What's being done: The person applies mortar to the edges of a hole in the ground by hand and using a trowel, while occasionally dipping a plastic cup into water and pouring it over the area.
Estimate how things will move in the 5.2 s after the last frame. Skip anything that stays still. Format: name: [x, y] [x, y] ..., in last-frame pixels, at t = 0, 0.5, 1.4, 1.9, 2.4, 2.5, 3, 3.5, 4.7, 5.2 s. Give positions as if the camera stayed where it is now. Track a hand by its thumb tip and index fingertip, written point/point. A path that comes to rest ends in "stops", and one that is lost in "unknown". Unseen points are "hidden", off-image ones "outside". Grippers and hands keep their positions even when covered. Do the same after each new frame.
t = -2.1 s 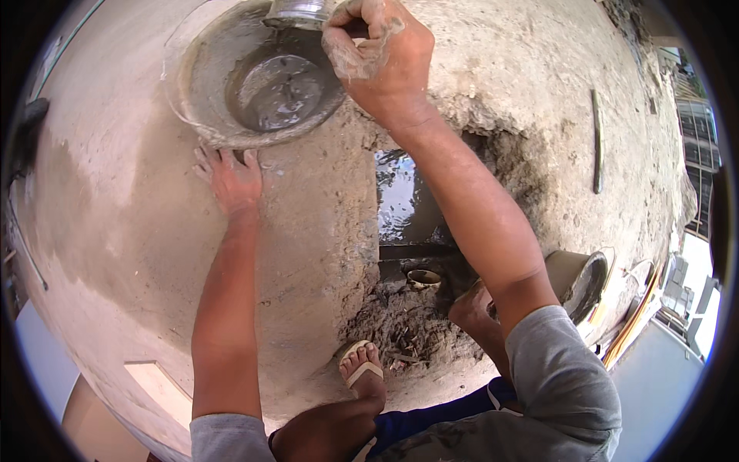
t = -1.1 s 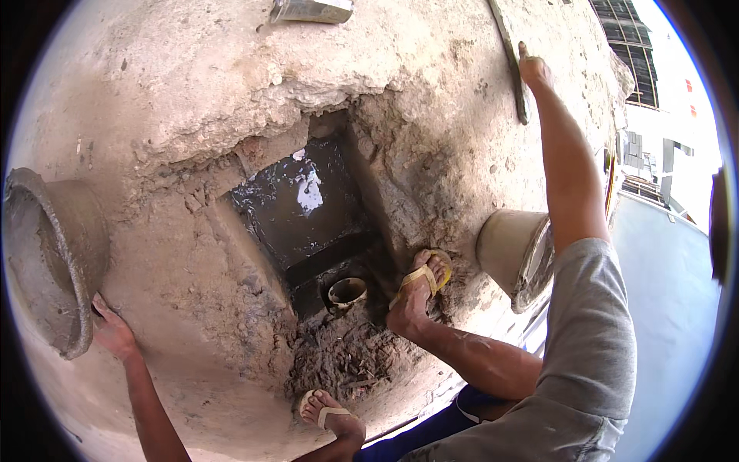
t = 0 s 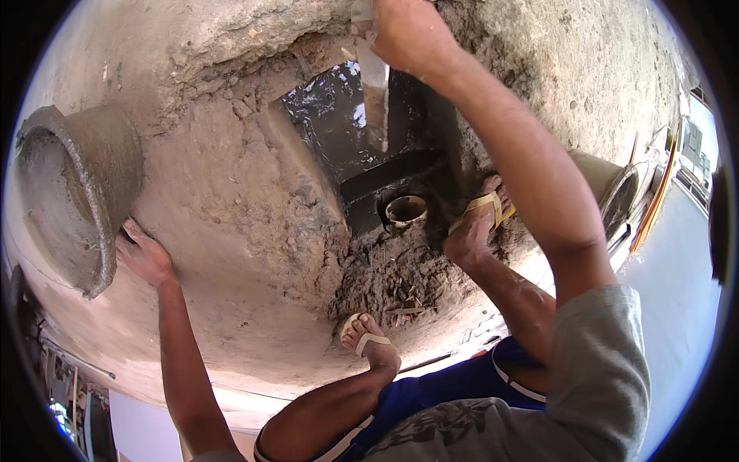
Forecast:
flat wooden stick: [374, 79] [378, 102] [311, 140] [313, 138] [324, 136] [331, 136] [319, 138] [347, 135] [313, 137] [329, 138]
left hand: [131, 221]/[109, 226] [122, 224]/[104, 232] [118, 251]/[103, 242] [125, 238]/[107, 238] [124, 230]/[105, 233] [123, 230]/[106, 234] unknown
right hand: [367, 25]/[371, 4] [405, 88]/[414, 76] [310, 135]/[310, 132] [310, 137]/[306, 133] [340, 136]/[340, 127] [353, 133]/[354, 125] [325, 141]/[321, 137] [379, 137]/[384, 127] [304, 139]/[304, 135] [349, 141]/[357, 137]

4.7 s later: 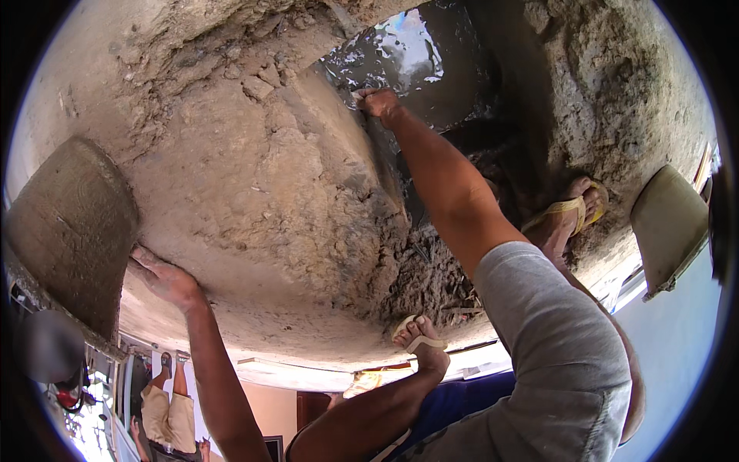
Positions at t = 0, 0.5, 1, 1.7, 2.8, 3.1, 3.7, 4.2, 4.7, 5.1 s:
flat wooden stick: [360, 100] [380, 102] [416, 92] [369, 104] [435, 102] [394, 100] [400, 108] [431, 116] [361, 106] [372, 103]
right hand: [349, 103]/[350, 98] [405, 107]/[413, 101] [462, 90]/[460, 84] [387, 106]/[388, 99] [488, 108]/[488, 92] [415, 97]/[415, 89] [435, 119]/[439, 106] [485, 127]/[489, 116] [361, 109]/[354, 103] [395, 103]/[395, 93]

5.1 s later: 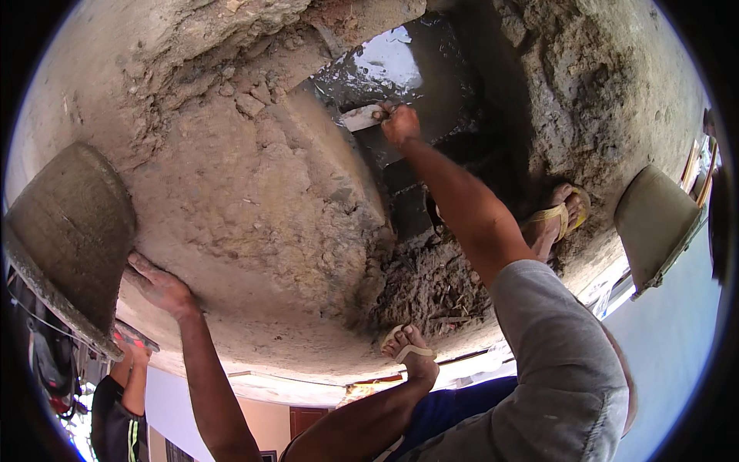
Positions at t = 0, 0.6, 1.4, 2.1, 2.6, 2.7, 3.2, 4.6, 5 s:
clear plastic cup: hidden hidden hidden hidden hidden hidden hidden [431, 154] [387, 162]
flat wooden stick: [363, 117] [429, 107] [327, 130] [404, 107] [422, 109] [422, 114] [456, 115] [655, 55] [655, 55]
left hand: [137, 256]/[123, 254] [135, 252]/[118, 246] [130, 283]/[116, 282] [137, 250]/[120, 248] [137, 253]/[124, 244] [141, 251]/[128, 246] [144, 239]/[135, 234] [151, 231]/[131, 233] [133, 252]/[114, 251]
right hand: [385, 117]/[385, 108] [475, 117]/[477, 106] [320, 135]/[319, 131] [446, 113]/[452, 104] [476, 122]/[479, 108] [473, 125]/[476, 112] [504, 132]/[495, 111] [445, 139]/[453, 131] [392, 148]/[393, 146]

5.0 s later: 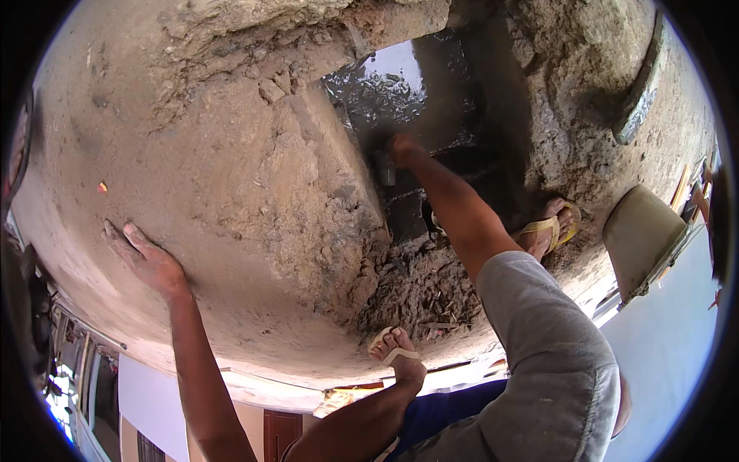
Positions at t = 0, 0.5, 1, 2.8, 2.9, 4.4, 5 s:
clear plastic cup: [386, 169] [377, 88] [423, 92] [393, 161] [393, 161] [666, 279] [672, 265]
left hand: [128, 225]/[108, 222] [126, 226]/[109, 222] [133, 215]/[107, 215] [131, 223]/[107, 218] [131, 223]/[108, 219] [136, 198]/[105, 200] [138, 206]/[107, 207]
right hand: [392, 156]/[392, 153] [388, 90]/[386, 90] [432, 112]/[433, 108] [393, 146]/[394, 146] [392, 146]/[395, 147] [678, 300]/[668, 298] [671, 278]/[668, 282]

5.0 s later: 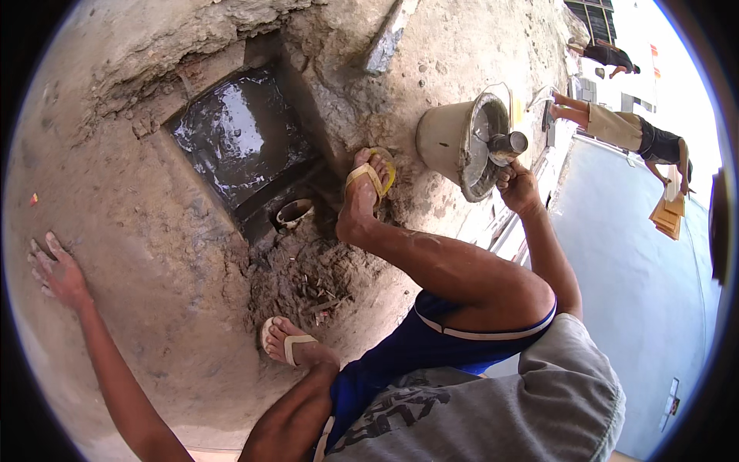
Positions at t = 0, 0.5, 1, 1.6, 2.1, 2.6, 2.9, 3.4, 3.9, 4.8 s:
clear plastic cup: [507, 146] [263, 151] [253, 184] [224, 112] [268, 118] [508, 150] [521, 151] [412, 150] [241, 189] [227, 114]
right hand: [514, 155]/[512, 159] [281, 147]/[281, 143] [247, 179]/[250, 172] [224, 112]/[230, 108] [288, 125]/[290, 117] [523, 156]/[515, 159] [518, 163]/[512, 163] [438, 131]/[434, 134] [247, 181]/[249, 178] [223, 117]/[227, 116]

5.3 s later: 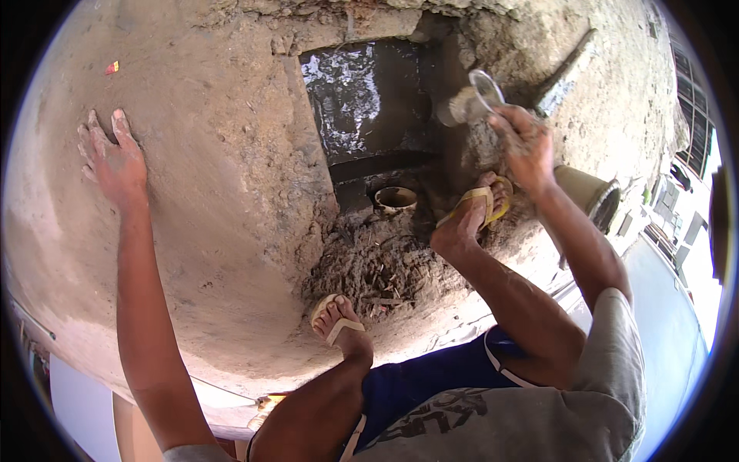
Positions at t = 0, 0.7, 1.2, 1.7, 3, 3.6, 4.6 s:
clear plastic cup: [471, 99] [611, 235] [580, 214] [375, 150] [389, 65] [471, 117] [617, 239]
right hand: [496, 121]/[496, 113] [611, 248]/[607, 248] [604, 216]/[595, 219] [373, 142]/[374, 142] [385, 61]/[390, 62] [494, 137]/[492, 132] [620, 249]/[615, 248]

